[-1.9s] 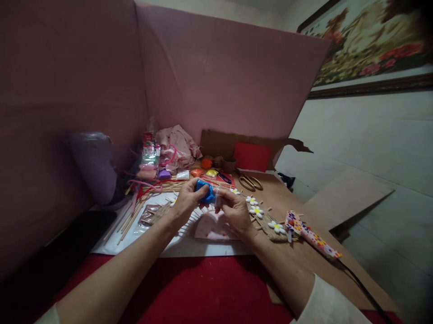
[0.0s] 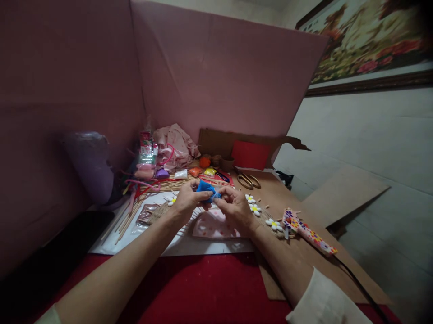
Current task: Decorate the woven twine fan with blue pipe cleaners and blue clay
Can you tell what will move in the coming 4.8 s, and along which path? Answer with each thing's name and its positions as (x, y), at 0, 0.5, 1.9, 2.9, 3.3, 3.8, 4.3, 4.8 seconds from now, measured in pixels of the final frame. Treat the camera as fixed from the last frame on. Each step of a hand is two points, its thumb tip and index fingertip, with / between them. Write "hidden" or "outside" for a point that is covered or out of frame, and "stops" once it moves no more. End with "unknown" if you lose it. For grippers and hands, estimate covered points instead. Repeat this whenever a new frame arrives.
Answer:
small plastic bag of blue clay: (206, 191) (197, 185) (204, 188) (202, 187) (201, 187) (201, 187) (201, 188) (203, 191)
small lump of blue clay: (217, 195) (229, 181) (222, 198) (230, 196) (233, 196) (231, 200) (230, 198) (225, 202)
left hand: (216, 193)/(206, 189) (205, 186)/(198, 182) (213, 190)/(203, 188) (211, 187)/(201, 185) (210, 187)/(201, 185) (210, 187)/(201, 184) (211, 189)/(202, 187) (212, 195)/(202, 192)
right hand: (213, 199)/(216, 200) (230, 181)/(228, 175) (213, 197)/(212, 198) (215, 191)/(212, 191) (216, 189)/(215, 192) (223, 183)/(225, 189) (213, 194)/(212, 189) (212, 198)/(209, 198)

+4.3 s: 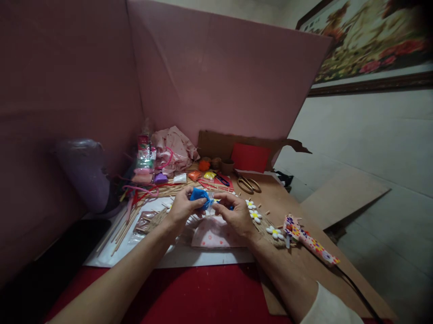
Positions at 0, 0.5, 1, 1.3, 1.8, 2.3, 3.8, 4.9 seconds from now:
small plastic bag of blue clay: (201, 197) (203, 199) (193, 192) (197, 195) (201, 198) (203, 199) (196, 195) (202, 198)
left hand: (211, 199)/(201, 195) (212, 204)/(201, 201) (203, 193)/(196, 190) (206, 196)/(198, 192) (210, 199)/(202, 194) (212, 202)/(203, 196) (204, 197)/(197, 193) (211, 199)/(204, 196)
right hand: (213, 204)/(211, 198) (212, 207)/(208, 207) (224, 193)/(225, 196) (226, 190)/(225, 199) (215, 203)/(210, 201) (214, 207)/(210, 209) (228, 191)/(235, 194) (216, 203)/(216, 208)

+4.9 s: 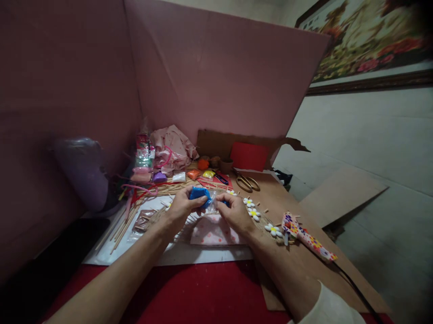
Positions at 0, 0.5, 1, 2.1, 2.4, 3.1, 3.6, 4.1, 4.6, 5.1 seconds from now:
small lump of blue clay: (227, 203) (227, 196) (219, 195) (220, 197) (219, 197) (219, 199) (217, 203) (219, 197) (229, 195) (228, 202)
right hand: (215, 200)/(215, 205) (221, 193)/(217, 191) (219, 196)/(217, 192) (219, 197)/(220, 197) (217, 199)/(218, 198) (217, 200)/(215, 198) (213, 205)/(210, 203) (217, 199)/(218, 197) (221, 193)/(226, 191) (215, 197)/(218, 203)

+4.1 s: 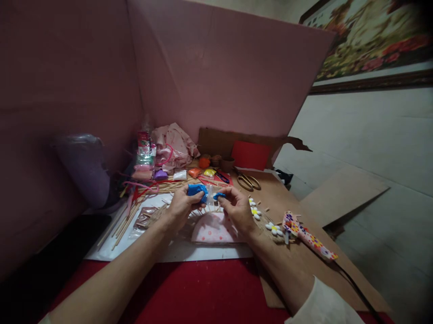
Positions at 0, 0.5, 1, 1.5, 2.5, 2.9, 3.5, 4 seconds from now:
small plastic bag of blue clay: (198, 193) (199, 192) (201, 193) (207, 198) (207, 208) stops
small lump of blue clay: (220, 195) (230, 193) (229, 200) (233, 199) (230, 200) (229, 200) (229, 202) (227, 203)
left hand: (207, 192)/(201, 189) (208, 195)/(202, 189) (209, 195)/(205, 189) (214, 206)/(211, 193) (215, 197)/(209, 198) stops
right hand: (218, 197)/(219, 195) (222, 190)/(227, 189) (216, 195)/(219, 201) (223, 190)/(226, 196) (214, 196)/(218, 199) (214, 197)/(216, 198) (212, 199)/(215, 202) (214, 199)/(214, 202)

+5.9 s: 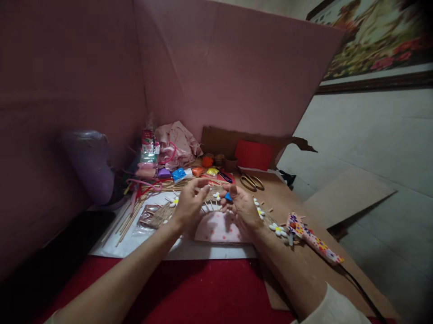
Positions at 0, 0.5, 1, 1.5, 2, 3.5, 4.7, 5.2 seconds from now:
small lump of blue clay: (228, 197) (199, 183) (200, 184) (167, 172) (168, 167) hidden (176, 174) (183, 176)
left hand: (211, 188)/(211, 182) (205, 181)/(206, 187) (203, 178)/(203, 180) (180, 162)/(174, 167) (171, 156)/(173, 163) (182, 160)/(173, 184) (190, 167)/(187, 175) unknown
right hand: (231, 185)/(224, 189) (250, 177)/(232, 184) (276, 173)/(259, 178) (273, 174)/(257, 180) (270, 174)/(255, 180) (259, 176)/(247, 183) (256, 177)/(246, 185) (255, 177)/(245, 185)

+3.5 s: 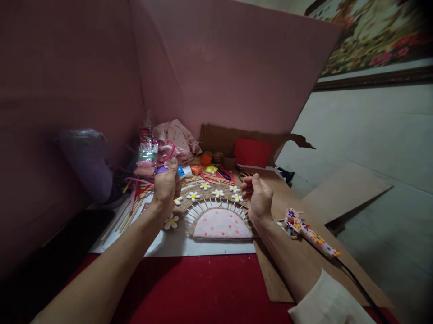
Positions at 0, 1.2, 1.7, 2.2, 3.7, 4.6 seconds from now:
small lump of blue clay: hidden (174, 172) (181, 173) (187, 175) hidden hidden
left hand: (180, 157)/(171, 181) (188, 165)/(185, 173) unknown
right hand: (256, 172)/(245, 180) (254, 173)/(244, 181) (253, 174)/(243, 182) (252, 174)/(243, 181) (250, 147)/(230, 159) (228, 181)/(216, 180)

